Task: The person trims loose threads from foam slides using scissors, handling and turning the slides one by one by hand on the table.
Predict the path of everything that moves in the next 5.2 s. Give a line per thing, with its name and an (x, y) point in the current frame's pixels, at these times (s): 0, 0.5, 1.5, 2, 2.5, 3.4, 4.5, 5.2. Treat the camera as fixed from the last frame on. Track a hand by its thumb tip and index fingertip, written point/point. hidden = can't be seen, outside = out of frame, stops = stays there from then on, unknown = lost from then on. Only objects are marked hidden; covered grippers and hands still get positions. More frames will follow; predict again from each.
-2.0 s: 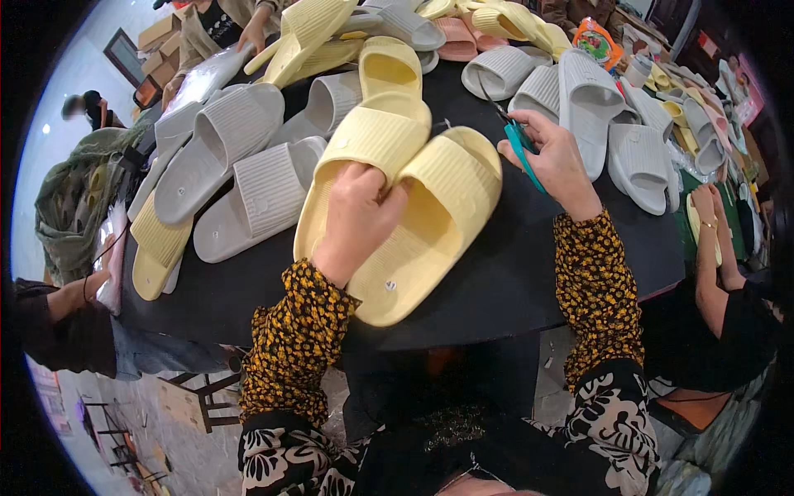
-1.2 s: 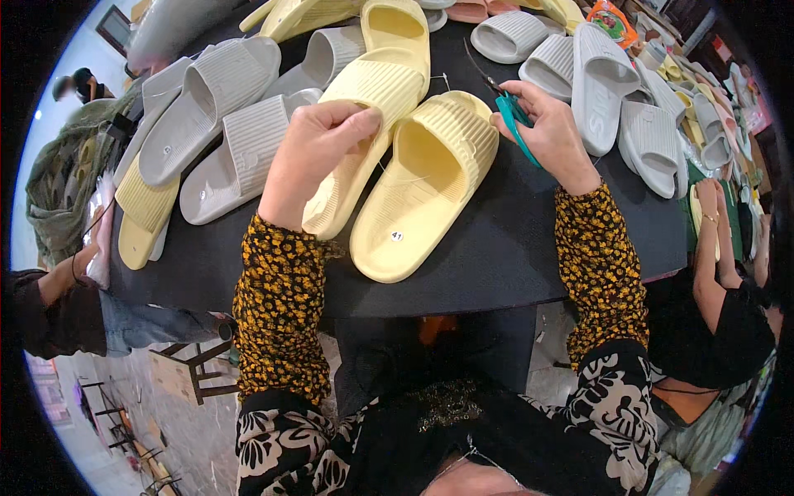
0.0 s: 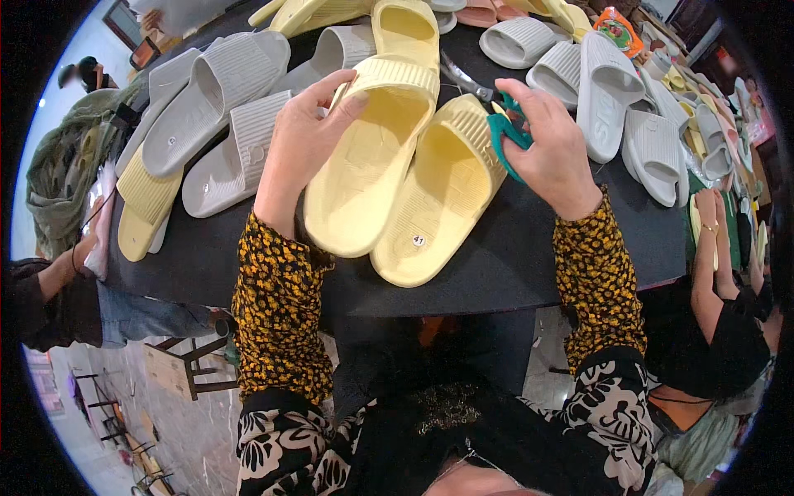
teal-handled scissors: (494, 112) (500, 109) (506, 99) (507, 95) (506, 96) (504, 98) (507, 102) (472, 91)
yellow foam slide: (370, 151) (398, 154) (419, 158) (427, 159) (420, 160) (414, 163) (365, 130) (397, 87)
yellow foam slide with size sticker: (443, 192) (443, 192) (443, 192) (443, 192) (443, 192) (443, 192) (443, 192) (440, 176)
left hand: (360, 101)/(352, 79) (372, 92)/(363, 71) (377, 83)/(364, 66) (376, 84)/(362, 63) (370, 84)/(358, 62) (365, 84)/(355, 64) (321, 114)/(322, 88) (408, 126)/(386, 122)
right hand: (501, 132)/(503, 85) (517, 135)/(506, 82) (523, 128)/(514, 74) (525, 124)/(516, 68) (524, 126)/(513, 71) (524, 126)/(513, 73) (511, 119)/(516, 88) (476, 112)/(491, 95)

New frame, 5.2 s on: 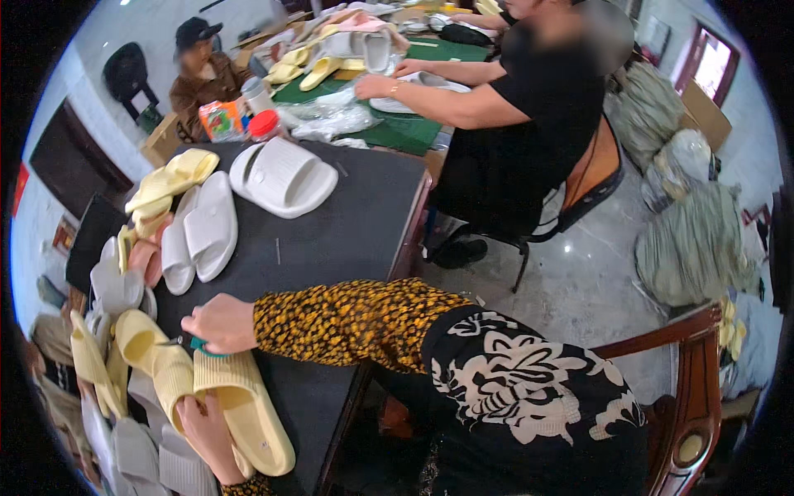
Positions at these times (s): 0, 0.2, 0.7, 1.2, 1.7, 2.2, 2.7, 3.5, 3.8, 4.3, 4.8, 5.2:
teal-handled scissors: (192, 342) (191, 333) (181, 253) (199, 270) (221, 320) (233, 335) (244, 348) (223, 331) (223, 340) (225, 334) (206, 328) (179, 307)
yellow foam slide: (179, 384) (181, 367) (157, 336) (139, 369) (130, 342) (129, 314) (206, 272) (214, 214) stops
yellow foam slide with size sticker: (242, 403) (250, 397) (225, 374) (204, 397) (191, 384) (213, 341) (220, 205) (240, 186) stops
grey foam slide with size sticker: (136, 456) (136, 456) (136, 456) (136, 456) (136, 456) (136, 456) (136, 456) (136, 456) (136, 456) (148, 472) (135, 466) (151, 439)
left hand: (207, 395)/(200, 406) (198, 382)/(195, 396) (172, 364)/(171, 380) (157, 389)/(163, 404) (143, 367)/(161, 377) (149, 325)/(149, 340) (186, 196)/(183, 209) (156, 278)/(154, 270) (128, 479)/(111, 481) (124, 460)/(98, 457) (111, 453)/(105, 446) (128, 436)/(118, 424)
right hand: (209, 346)/(200, 327) (207, 338)/(200, 319) (182, 264)/(180, 253) (189, 274)/(188, 272) (223, 329)/(216, 312) (198, 317)/(194, 309) (216, 342)/(199, 331) (231, 334)/(218, 318) (228, 341)/(215, 327) (231, 340)/(217, 324) (213, 339)/(201, 322) (170, 321)/(169, 314)

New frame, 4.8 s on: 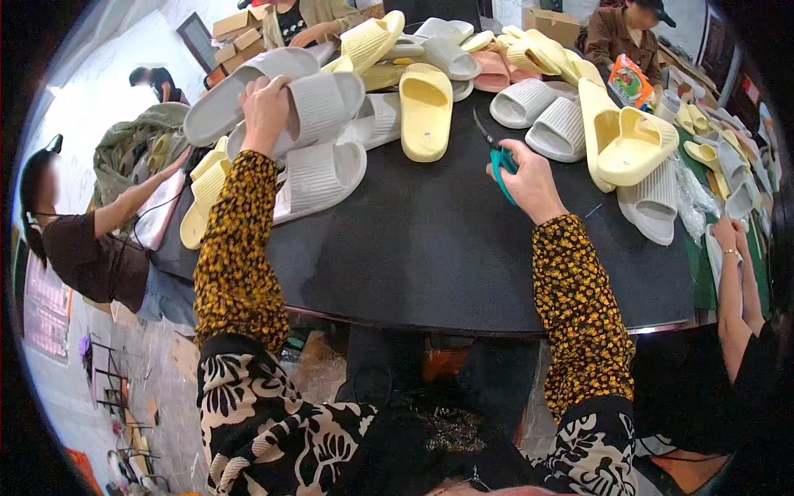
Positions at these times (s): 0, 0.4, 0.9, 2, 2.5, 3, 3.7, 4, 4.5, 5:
teal-handled scissors: (499, 156) (526, 125) (534, 140) (534, 127) (513, 137) (498, 153) (512, 135) (508, 137) (504, 140) (542, 125)
grey foam slide with size sticker: (304, 114) (407, 126) (456, 189) (450, 185) (416, 140) (422, 144) (441, 159) (450, 180) (450, 185) (450, 188)
grey foam slide: (241, 94) (300, 107) (396, 152) (384, 142) (341, 117) (349, 116) (367, 115) (389, 119) (396, 114) (396, 122)
left hand: (284, 88)/(288, 80) (353, 98)/(364, 82) (424, 160)/(430, 138) (412, 154)/(416, 137) (377, 130)/(384, 117) (383, 132)/(390, 119) (399, 147)/(413, 134) (413, 163)/(431, 151) stops
right hand: (493, 167)/(501, 149) (512, 120)/(507, 114) (518, 135)/(522, 133) (520, 127)/(518, 116) (493, 146)/(503, 121) (484, 175)/(493, 144) (496, 149)/(509, 121) (495, 152)/(508, 119) (489, 152)/(500, 124) (522, 128)/(538, 110)

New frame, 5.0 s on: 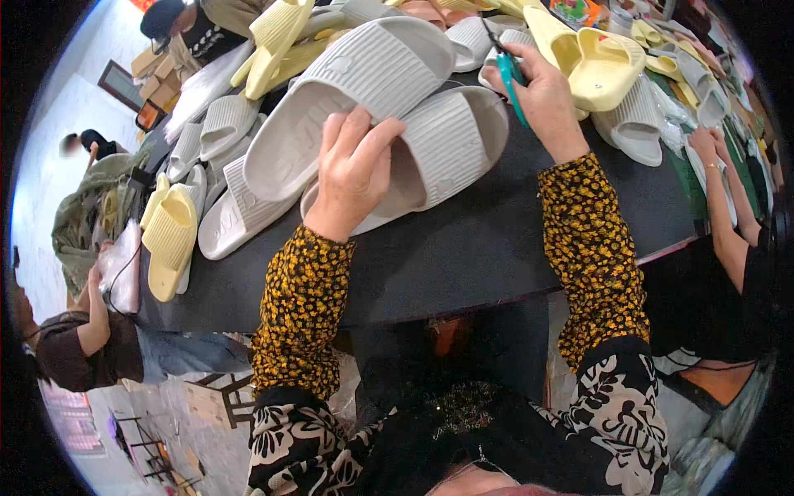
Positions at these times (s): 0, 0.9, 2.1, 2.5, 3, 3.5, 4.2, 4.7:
teal-handled scissors: (505, 67) (496, 99) (502, 93) (504, 95) (501, 91) (520, 90) (510, 81) (512, 84)
grey foam slide with size sticker: (424, 159) (419, 176) (457, 193) (466, 212) (471, 212) (455, 208) (453, 208) (478, 189)
grey foam slide: (345, 102) (380, 122) (393, 130) (428, 136) (414, 130) (428, 125) (417, 118) (412, 122)
left hand: (381, 143)/(399, 126) (326, 120)/(314, 109) (339, 139)/(337, 141) (386, 144)/(388, 147) (365, 138)/(364, 137) (400, 131)/(396, 118) (427, 159)/(431, 150) (454, 136)/(456, 123)
right hand: (485, 74)/(497, 51) (480, 110)/(484, 98) (488, 100)/(492, 97) (490, 101)/(496, 96) (487, 102)/(491, 102) (499, 90)/(500, 91) (494, 89)/(510, 73) (494, 92)/(499, 70)

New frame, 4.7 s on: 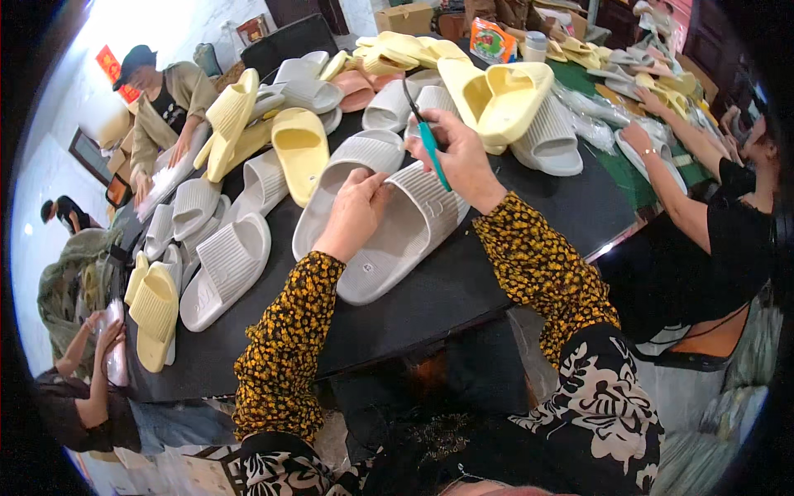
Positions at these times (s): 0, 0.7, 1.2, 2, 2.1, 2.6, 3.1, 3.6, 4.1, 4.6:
teal-handled scissors: (426, 133) (411, 125) (419, 126) (471, 122) (467, 121) (462, 133) (453, 142) (449, 147) (453, 139) (448, 145)
grey foam slide with size sticker: (407, 229) (371, 172) (477, 92) (502, 106) (501, 127) stops
grey foam slide: (347, 184) (333, 115) (374, 100) (437, 84) (449, 94) stops
grey foam slide with size sticker: (225, 270) (225, 270) (225, 270) (225, 270) (225, 270) (225, 270) (238, 270) (255, 284) (374, 269) (374, 269)
grey foam slide: (202, 238) (202, 238) (202, 238) (202, 238) (202, 238) (202, 238) (202, 238) (223, 240) (255, 261) (277, 227)
left hand: (386, 190)/(388, 178) (327, 120)/(326, 124) (399, 101)/(387, 91) (462, 115)/(452, 91) (438, 125)/(433, 100) (217, 217)/(212, 207) (213, 235)/(215, 226) (219, 251)/(220, 236) (303, 205)/(311, 175) (262, 248)/(251, 226)
right hand: (411, 144)/(414, 124) (394, 134)/(410, 103) (399, 136)/(401, 99) (459, 106)/(443, 100) (454, 106)/(441, 102) (449, 124)/(442, 119) (439, 138)/(431, 130) (431, 147)/(426, 137) (436, 139)/(430, 130) (431, 144)/(426, 135)

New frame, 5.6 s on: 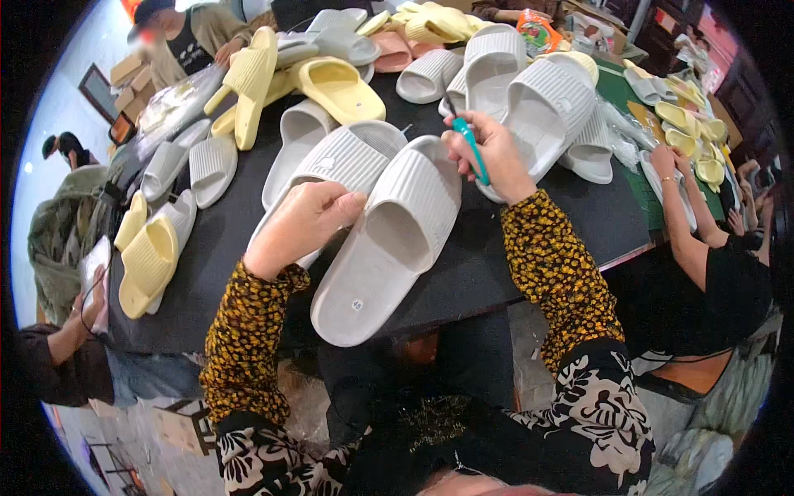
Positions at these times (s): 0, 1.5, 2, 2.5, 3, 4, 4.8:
teal-handled scissors: (463, 131) (471, 136) (458, 134) (457, 121) (395, 160) (357, 229) (416, 117)
thin plastic tag thread: hidden hidden (311, 191) hidden hidden (327, 165) hidden
left hand: (361, 206)/(348, 218) (315, 186)/(325, 188) (292, 171)/(293, 186) (280, 158)/(285, 164) (291, 149)/(296, 155) (300, 139)/(311, 144) (168, 315)/(175, 325)
right hand: (448, 137)/(446, 127) (454, 136)/(451, 125) (443, 140)/(445, 127) (442, 128)/(442, 118) (388, 186)/(370, 175) (353, 220)/(340, 241) (395, 118)/(393, 113)

